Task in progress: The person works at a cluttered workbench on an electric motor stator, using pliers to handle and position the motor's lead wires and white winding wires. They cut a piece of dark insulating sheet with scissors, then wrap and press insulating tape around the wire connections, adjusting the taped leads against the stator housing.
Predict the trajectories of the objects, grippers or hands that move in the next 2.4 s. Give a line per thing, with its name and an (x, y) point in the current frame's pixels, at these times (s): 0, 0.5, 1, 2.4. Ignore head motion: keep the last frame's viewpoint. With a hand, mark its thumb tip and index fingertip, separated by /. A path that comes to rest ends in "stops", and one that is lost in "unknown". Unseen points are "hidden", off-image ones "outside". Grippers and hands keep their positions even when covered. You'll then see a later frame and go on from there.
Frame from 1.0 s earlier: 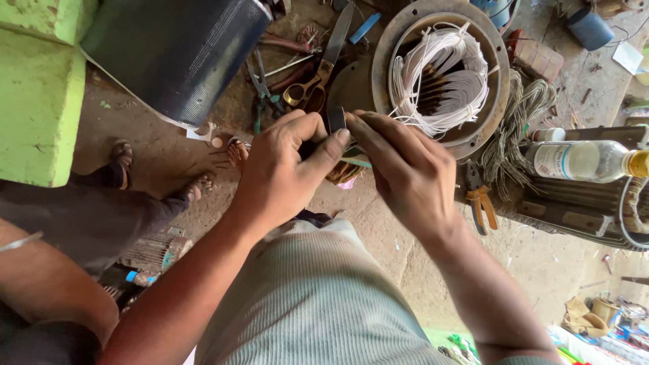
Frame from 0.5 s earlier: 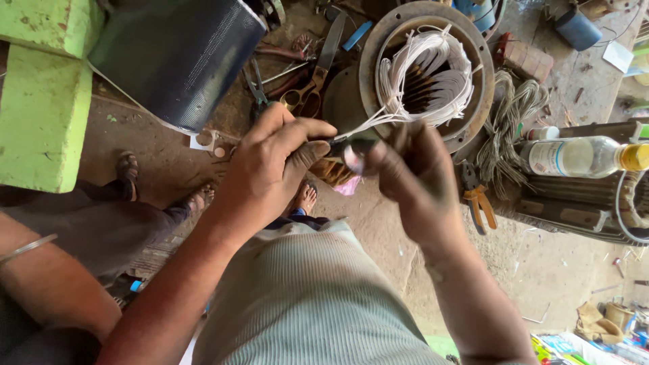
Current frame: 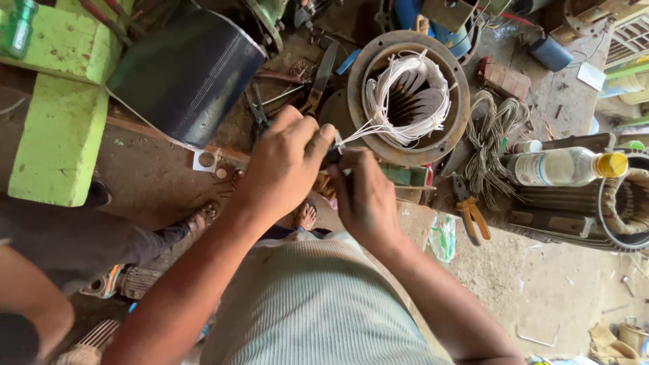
black insulating tape roll: (345, 172) (366, 170) (356, 156) (342, 125)
white motor lead wires with taped end: (347, 140) (346, 135) (341, 135) (321, 134)
left hand: (331, 131)/(313, 141) (334, 129)/(319, 156) (314, 148)/(331, 127) (318, 148)/(319, 124)
right hand: (336, 172)/(349, 165) (351, 162)/(363, 157) (362, 130)/(359, 122) (355, 148)/(365, 116)

